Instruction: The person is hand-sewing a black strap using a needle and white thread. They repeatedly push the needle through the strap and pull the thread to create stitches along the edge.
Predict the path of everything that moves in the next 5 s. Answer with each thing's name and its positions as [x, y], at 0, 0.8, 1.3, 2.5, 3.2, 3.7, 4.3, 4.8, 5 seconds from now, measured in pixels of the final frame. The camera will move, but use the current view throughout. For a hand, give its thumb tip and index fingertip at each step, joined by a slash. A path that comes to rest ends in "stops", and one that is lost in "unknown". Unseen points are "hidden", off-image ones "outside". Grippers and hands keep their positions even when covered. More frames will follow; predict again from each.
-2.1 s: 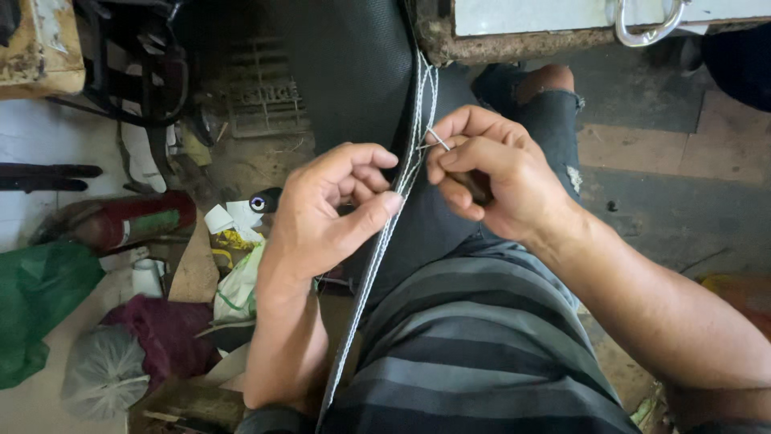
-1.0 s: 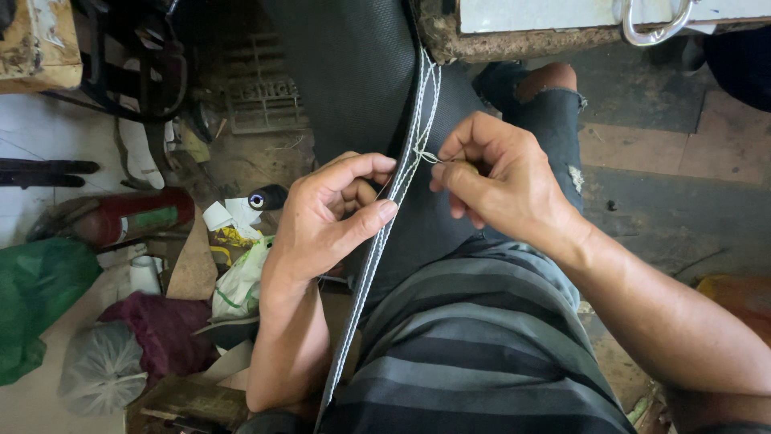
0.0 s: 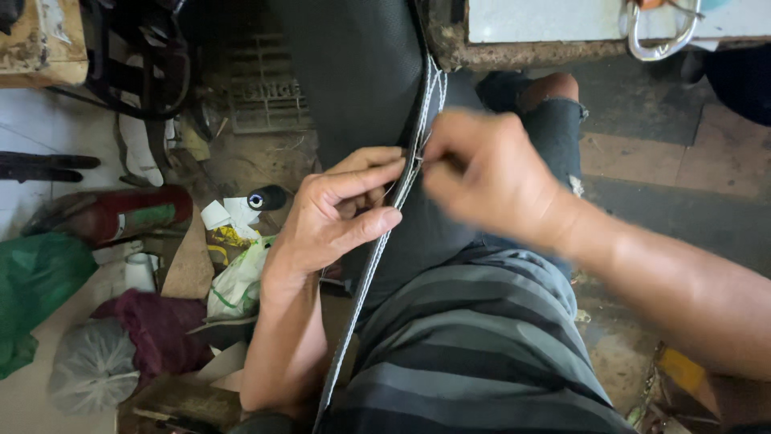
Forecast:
wooden-handled sewing awl: [448, 160] [440, 162] [452, 179] [436, 162] [455, 173] [452, 168] [453, 167] [437, 157] [431, 155]
white thread: [417, 160] [392, 161] [398, 159] [421, 156] [413, 161] [408, 161] [410, 162] [400, 161] [392, 164]
left hand: [397, 218]/[405, 167] [374, 172]/[384, 164] [363, 172]/[377, 191] [390, 213]/[396, 166] [388, 215]/[397, 168] [390, 219]/[397, 169] [386, 218]/[397, 166] [391, 223]/[394, 174] [393, 221]/[398, 169]
right hand: [442, 167]/[436, 169] [420, 158]/[430, 176] [422, 156]/[430, 172] [436, 162]/[424, 163] [432, 174]/[419, 172] [428, 167]/[416, 179] [429, 166]/[414, 177] [419, 165]/[422, 171] [408, 166]/[421, 165]

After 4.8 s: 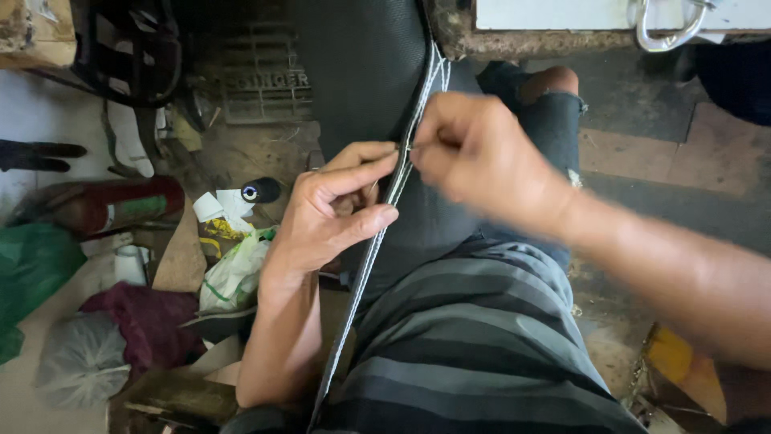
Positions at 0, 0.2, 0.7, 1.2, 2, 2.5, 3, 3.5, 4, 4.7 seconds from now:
wooden-handled sewing awl: [441, 146] [435, 144] [446, 159] [453, 171] [446, 204] [489, 172] [473, 168] [470, 167] [468, 163] [446, 162]
white thread: [404, 149] [396, 152] [372, 161] [398, 148] [410, 171] [427, 163] [430, 162] [423, 156] [422, 155] [411, 150]
left hand: [394, 213]/[397, 163] [397, 210]/[402, 158] [351, 178]/[370, 191] [367, 156]/[383, 175] [397, 160]/[404, 137] [402, 195]/[398, 158] [398, 201]/[398, 167] [396, 204]/[399, 167] [399, 207]/[402, 158] [395, 184]/[400, 148]
right hand: [423, 154]/[426, 160] [412, 155]/[425, 153] [423, 140]/[429, 162] [418, 147]/[430, 164] [416, 213]/[412, 202] [482, 184]/[467, 172] [443, 166]/[441, 167] [438, 167]/[435, 167] [439, 164]/[432, 166] [430, 157]/[431, 150]

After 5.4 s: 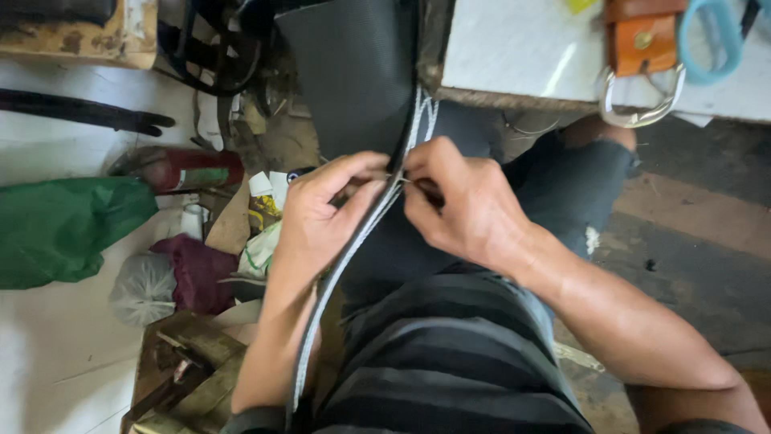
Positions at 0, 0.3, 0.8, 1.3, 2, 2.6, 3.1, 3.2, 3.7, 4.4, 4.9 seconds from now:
black strap with white stitching: [381, 207] [398, 170] [401, 196] [400, 193] [393, 206] [394, 202] stops
wooden-handled sewing awl: [428, 189] [438, 143] [448, 147] [432, 164] [452, 189] [441, 173] [438, 155] [431, 159] [437, 168] [441, 160] [423, 166]
white thread: [390, 176] [381, 180] [363, 188] [387, 162] [384, 189] [404, 169] [405, 164] [402, 168] [381, 187] [394, 172] [378, 163]
left hand: [382, 182]/[391, 160] [393, 137]/[401, 124] [354, 201]/[367, 196] [358, 178]/[374, 190] [379, 218]/[370, 173] [390, 224]/[387, 172] [397, 221]/[400, 170] [395, 222]/[397, 172] [373, 202]/[380, 203] [385, 183]/[400, 180] [376, 168]/[384, 159]
right hand: [408, 184]/[411, 169] [419, 146]/[418, 127] [415, 150]/[422, 159] [406, 155]/[420, 167] [424, 189]/[411, 184] [423, 172]/[408, 170] [422, 171]/[428, 178] [416, 177]/[421, 183] [419, 175]/[413, 149] [422, 167]/[417, 153] [409, 174]/[411, 176]

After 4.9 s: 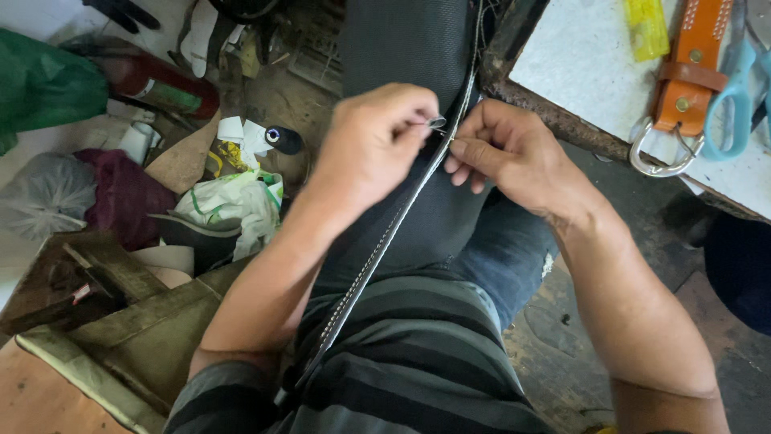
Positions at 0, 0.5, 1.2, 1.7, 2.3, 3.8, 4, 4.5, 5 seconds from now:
wooden-handled sewing awl: [470, 143] [495, 154] [482, 160] [484, 164] [485, 159] [491, 152] [484, 155] [486, 159] [458, 156]
white thread: [434, 123] [453, 132] [456, 138] [457, 139] [455, 141] [458, 144] [459, 146] [458, 149] [417, 164]
left hand: [426, 128]/[445, 120] [432, 139]/[448, 142] [414, 173]/[428, 139] [418, 175]/[434, 140] [424, 179]/[436, 140] [429, 184]/[437, 140] [433, 186]/[441, 141] [434, 182]/[445, 139] [436, 189]/[445, 145]
right hand: [453, 147]/[452, 150] [453, 139]/[456, 134] [465, 157]/[457, 151] [467, 158]/[453, 158] [471, 154]/[451, 155] [479, 154]/[462, 153] [471, 151]/[464, 154] [471, 158]/[459, 154] [461, 159]/[465, 164]

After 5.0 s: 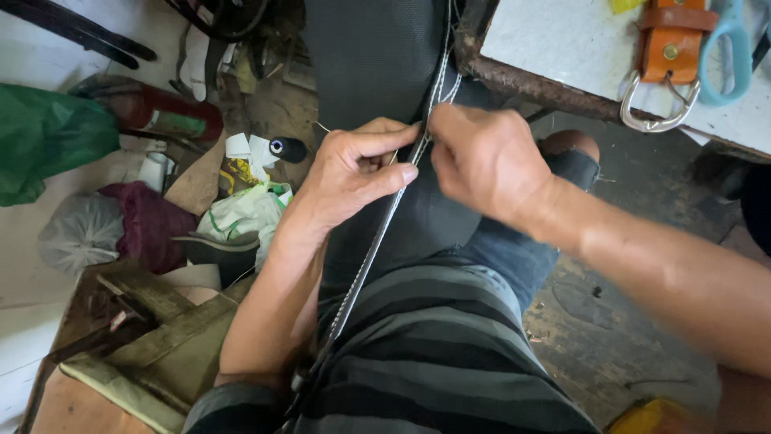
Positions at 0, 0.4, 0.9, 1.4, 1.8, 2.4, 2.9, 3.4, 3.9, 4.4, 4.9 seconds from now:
wooden-handled sewing awl: [438, 140] [454, 121] [464, 129] [467, 118] [471, 117] [470, 134] [469, 147] [472, 132] [433, 187] [473, 175] [473, 164]
white thread: [395, 154] [391, 153] [431, 128] [437, 134] [434, 134] [436, 131] [438, 129] [445, 120] [398, 147] [436, 150] [377, 136]
left hand: [417, 177]/[421, 131] [417, 175]/[420, 127] [413, 171]/[421, 128] [407, 167]/[421, 126] [400, 164]/[417, 127] [400, 162]/[413, 118] [402, 163]/[411, 120] [402, 165]/[410, 123] [398, 161]/[411, 136] [403, 179]/[395, 134] [392, 177]/[391, 143]
right hand: [441, 143]/[447, 147] [442, 129]/[432, 132] [450, 130]/[444, 140] [450, 131]/[446, 140] [455, 131]/[446, 139] [444, 135]/[441, 136] [466, 150]/[459, 142] [458, 127]/[455, 116] [408, 182]/[406, 182] [446, 180]/[461, 149] [453, 165]/[449, 150]

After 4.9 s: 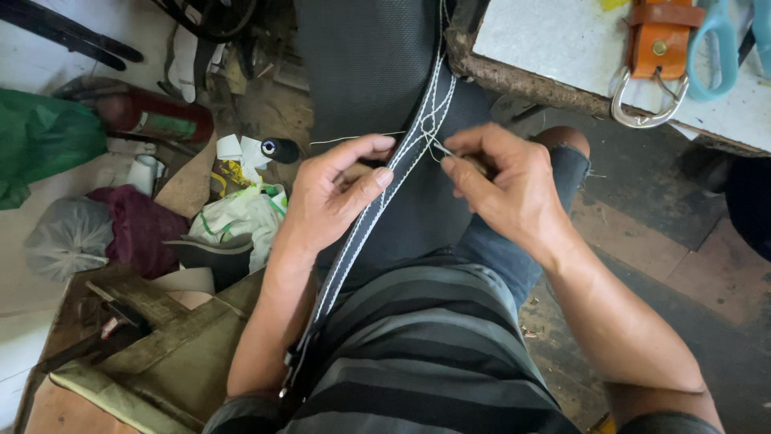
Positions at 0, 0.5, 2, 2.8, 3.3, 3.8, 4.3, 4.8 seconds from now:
black strap with white stitching: [400, 165] [408, 162] [415, 167] [398, 166] [416, 159] [419, 161] [416, 163] [422, 161]
wooden-handled sewing awl: [470, 163] [472, 149] [456, 133] [440, 137] [462, 131] [461, 130] [442, 132] [457, 142]
white thread: [373, 135] [359, 137] [359, 137] [359, 137] [388, 100] [412, 138] [397, 134] [418, 134]
left hand: [389, 176]/[388, 142] [392, 172]/[407, 135] [418, 191]/[417, 139] [403, 182]/[410, 136] [318, 96]/[323, 117] [397, 152]/[400, 153] [365, 134]/[375, 133] [403, 146]/[407, 157]
right hand: [451, 164]/[446, 149] [452, 142]/[431, 145] [446, 138]/[434, 143] [431, 139]/[425, 131] [456, 134]/[448, 115] [451, 137]/[445, 126] [434, 138]/[433, 145] [438, 130]/[442, 138]

